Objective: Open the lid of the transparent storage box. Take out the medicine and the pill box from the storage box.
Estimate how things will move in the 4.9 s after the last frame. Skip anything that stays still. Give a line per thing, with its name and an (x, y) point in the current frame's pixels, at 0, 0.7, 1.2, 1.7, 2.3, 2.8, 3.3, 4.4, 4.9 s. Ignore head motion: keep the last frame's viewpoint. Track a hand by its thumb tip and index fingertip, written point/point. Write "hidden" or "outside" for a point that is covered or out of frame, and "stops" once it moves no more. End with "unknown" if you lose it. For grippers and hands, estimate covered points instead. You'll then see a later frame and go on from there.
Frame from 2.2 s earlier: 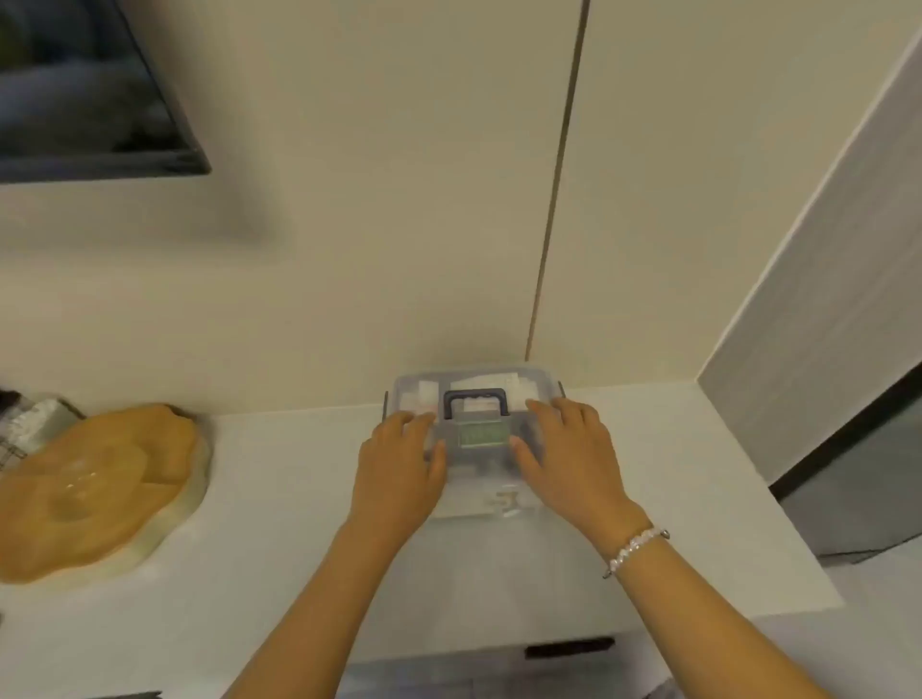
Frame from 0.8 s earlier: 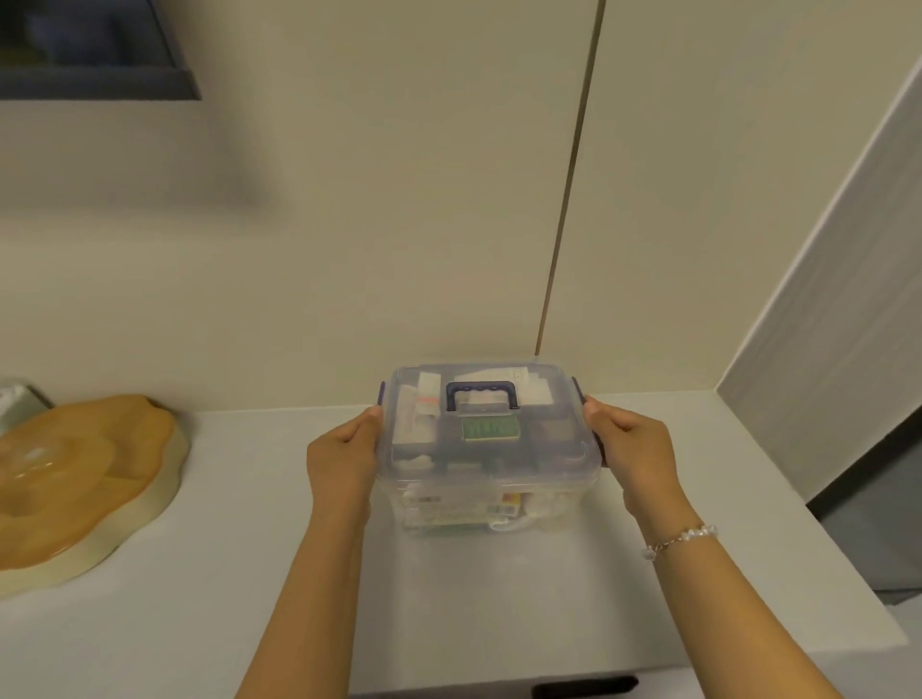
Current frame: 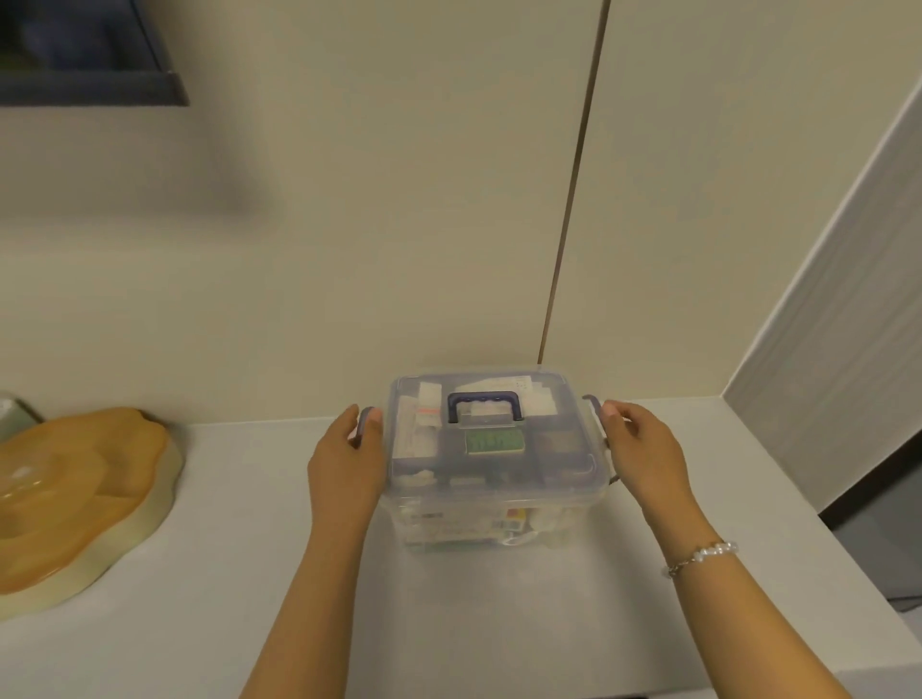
clear plastic lid with purple handle: (490, 429) (520, 410) (728, 409) (801, 502) (740, 496) stops
left hand: (373, 408)/(384, 412) (432, 385)/(388, 355) (638, 414)/(550, 329) (732, 437)/(738, 446) (688, 540)/(674, 539) (683, 490)/(694, 480) (513, 469)/(516, 474) (409, 441)/(397, 426) (401, 426)/(405, 409)
right hand: (605, 404)/(596, 406) (638, 378)/(632, 378) (907, 392)/(846, 372) (794, 506)/(785, 499) (737, 571)/(728, 557) (733, 497)/(717, 491) (587, 472)/(574, 461) (582, 433)/(582, 422) (594, 420)/(595, 405)

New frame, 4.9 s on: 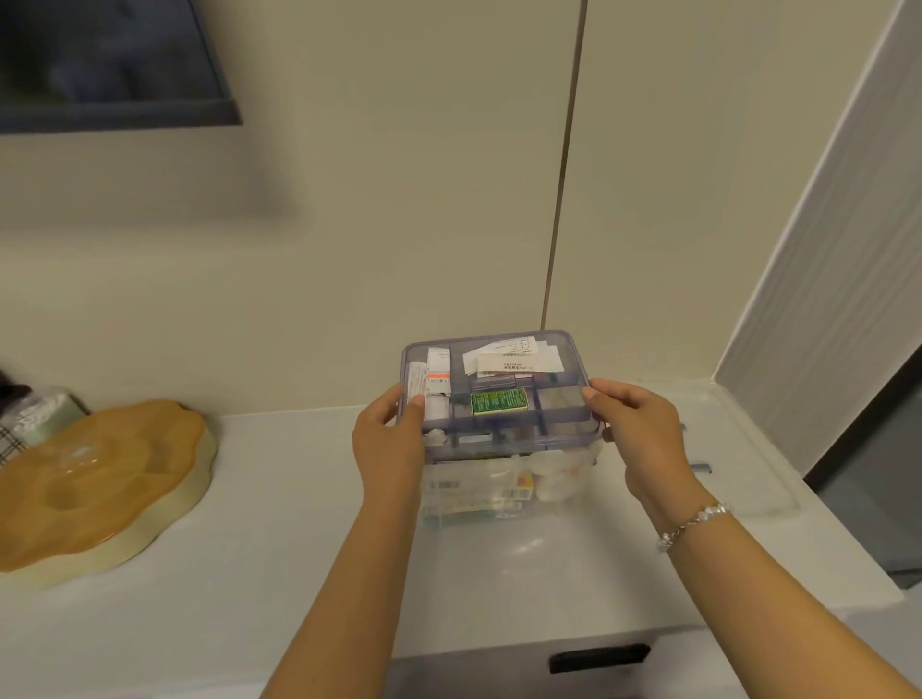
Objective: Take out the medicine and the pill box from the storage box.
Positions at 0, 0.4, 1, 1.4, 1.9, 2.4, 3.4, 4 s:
purple compartment pill tray: (497, 395) (561, 404) (710, 414) (728, 440) (717, 446) (710, 438) (703, 425) (703, 425)
left hand: (416, 396)/(420, 379) (470, 387)/(452, 355) (599, 420)/(591, 400) (605, 439)/(605, 426) (602, 437)/(605, 426) (603, 437)/(604, 424) (470, 411)/(461, 400) (469, 410)/(468, 411)
right hand: (587, 387)/(587, 375) (652, 406)/(639, 402) (788, 444)/(793, 446) (772, 477)/(813, 487) (723, 483)/(772, 491) (713, 470)/(740, 468) (540, 406)/(540, 401) (502, 408)/(498, 411)

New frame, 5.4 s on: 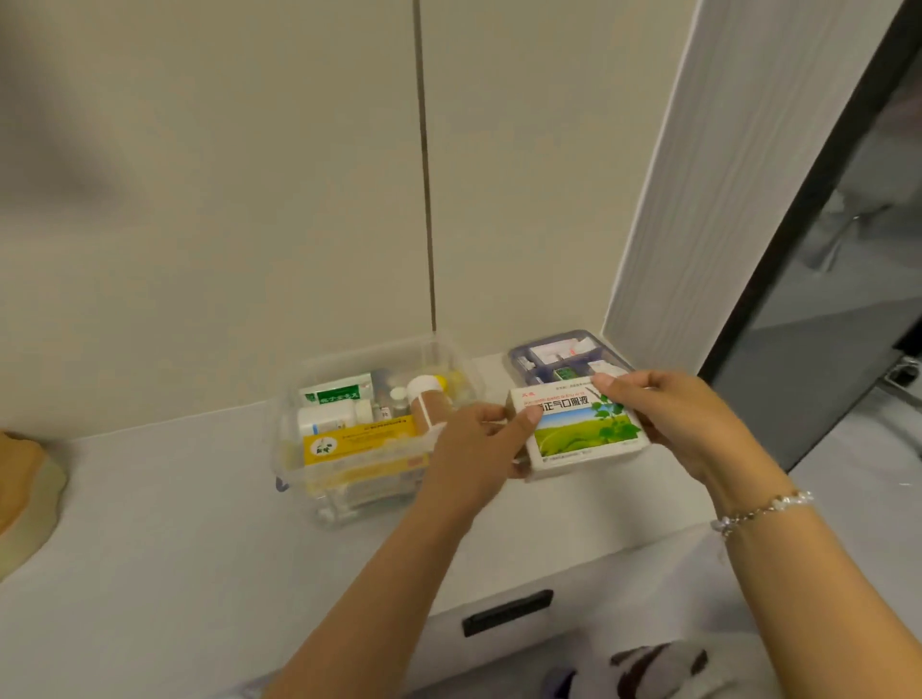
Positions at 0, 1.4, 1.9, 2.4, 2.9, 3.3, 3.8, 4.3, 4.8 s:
white medicine box with green landscape picture: (578, 424) (577, 483) stops
pill bottle with brown label: (428, 404) hidden (428, 399) (429, 399) (424, 367) stops
white medicine bottle: (334, 418) (334, 418) (334, 418) (334, 418) hidden hidden hidden (359, 405) (358, 399)
left hand: (534, 409)/(525, 417) (445, 361)/(453, 365) (421, 384)/(432, 380) (423, 369)/(411, 369) (363, 377)/(367, 374) (368, 389)/(371, 381) (381, 398)/(372, 387) (377, 400)/(373, 393) (375, 405)/(371, 386)
right hand: (590, 379)/(598, 397) (484, 385)/(481, 374) (434, 403)/(441, 398) (424, 395)/(432, 380) (410, 370)/(428, 339) (407, 374)/(426, 343) stops

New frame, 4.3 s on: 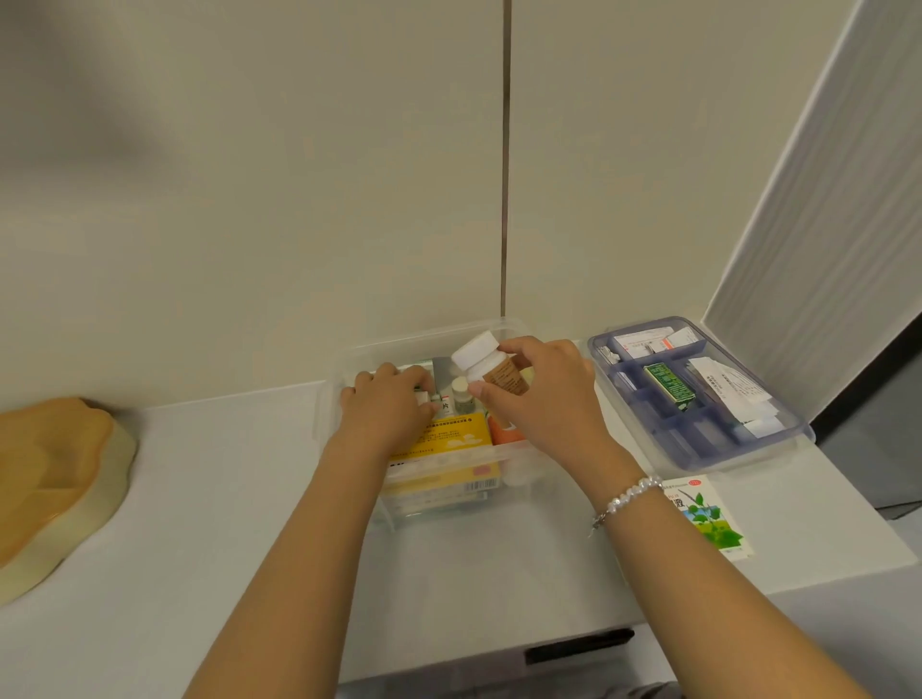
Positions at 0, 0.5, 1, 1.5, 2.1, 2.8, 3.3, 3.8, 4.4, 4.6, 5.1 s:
pill bottle with brown label: (493, 372) (493, 371) (518, 339) (667, 363) (727, 402) (683, 431) (643, 445) stops
white medicine bottle: (415, 399) (415, 393) (426, 361) (581, 370) (643, 381) (610, 426) (602, 420) stops
yellow medicine box: (439, 440) (439, 440) (439, 440) (439, 440) (439, 440) (439, 440) (439, 440) (439, 440) (449, 429) (444, 428) (439, 399)
left hand: (436, 395)/(431, 385) (433, 400)/(429, 378) (406, 295)/(418, 311) (543, 315)/(568, 300) (638, 327)/(644, 303) (615, 406)/(625, 366) (600, 385)/(613, 365) (476, 413)/(483, 397) (439, 413)/(434, 436) (435, 414)/(437, 412) (427, 354)/(426, 330)
right hand: (470, 376)/(493, 339) (472, 379)/(494, 342) (501, 337)/(526, 305) (651, 345)/(661, 305) (697, 394)/(715, 352) (655, 436)/(677, 393) (624, 459)/(627, 400) (570, 408)/(570, 366) (479, 410)/(474, 384) (474, 408)/(477, 366) (495, 359)/(496, 340)

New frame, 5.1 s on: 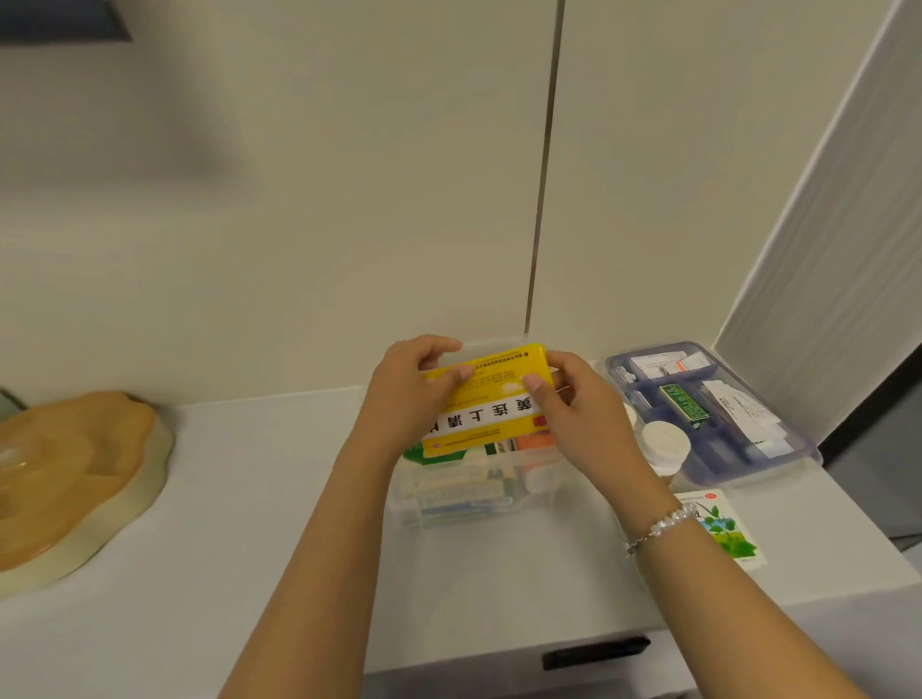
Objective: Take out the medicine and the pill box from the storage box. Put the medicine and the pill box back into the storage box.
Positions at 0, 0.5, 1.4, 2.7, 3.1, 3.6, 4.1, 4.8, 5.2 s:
yellow medicine box: (483, 401) (613, 396) (727, 527) (750, 541) stops
green and white medicine box: (447, 460) (447, 460) (447, 460) (465, 451) (457, 444) (577, 422) (728, 473) (724, 515) (720, 518)
left hand: (467, 362)/(465, 340) (546, 368)/(549, 373) (646, 494)/(635, 490) (479, 439)/(476, 428) (484, 429)/(479, 421) (587, 376)/(600, 373) (642, 472)/(639, 450) (652, 468)/(632, 450) (538, 404)/(547, 401)
right hand: (529, 369)/(529, 352) (661, 357)/(644, 374) (729, 487)/(733, 504) (523, 413)/(519, 417) (525, 415)/(519, 407) (608, 385)/(594, 365) (748, 418)/(730, 425) (741, 462)/(748, 481) (625, 420)/(625, 405)

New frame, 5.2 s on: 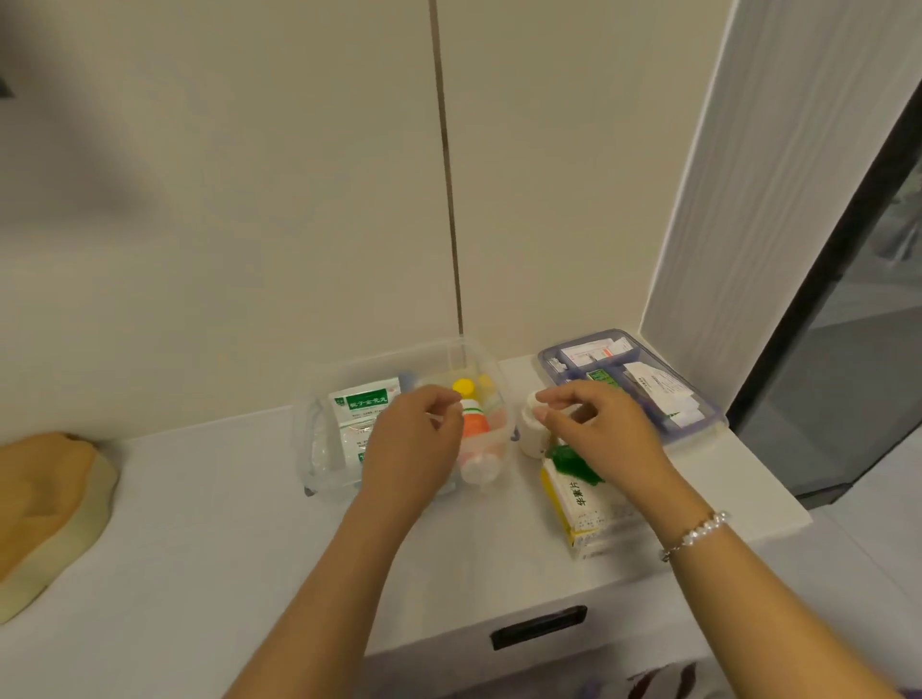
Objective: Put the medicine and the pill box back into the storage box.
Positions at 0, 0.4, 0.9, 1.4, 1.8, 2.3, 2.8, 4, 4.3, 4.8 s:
yellow medicine box: (559, 510) (559, 510) (559, 510) (559, 510) (559, 510) (559, 510) (559, 510) (649, 478) (670, 467) (583, 421)
green and white medicine box: (594, 493) (594, 493) (594, 493) (594, 493) (594, 493) (594, 493) (594, 493) (583, 490) (599, 488) (478, 443)
blue and green medicine box: (404, 488) (404, 488) (394, 476) (357, 434) (363, 571) (375, 583) (393, 589) stops
left hand: (454, 399)/(464, 395) (418, 440)/(416, 447) (425, 444)/(406, 460) (387, 381)/(403, 382) (354, 546)/(355, 555) (352, 568)/(339, 583) (405, 511)/(414, 531) (555, 487)/(555, 481) (561, 486)/(559, 484) (421, 425)/(439, 440)
right hand: (534, 405)/(534, 391) (440, 418)/(436, 418) (442, 421)/(447, 438) (424, 411)/(419, 377) (414, 528)/(415, 531) (414, 554)/(428, 564) (458, 476)/(459, 497) (648, 464)/(647, 473) (664, 437)/(665, 455) (603, 379)/(596, 397)

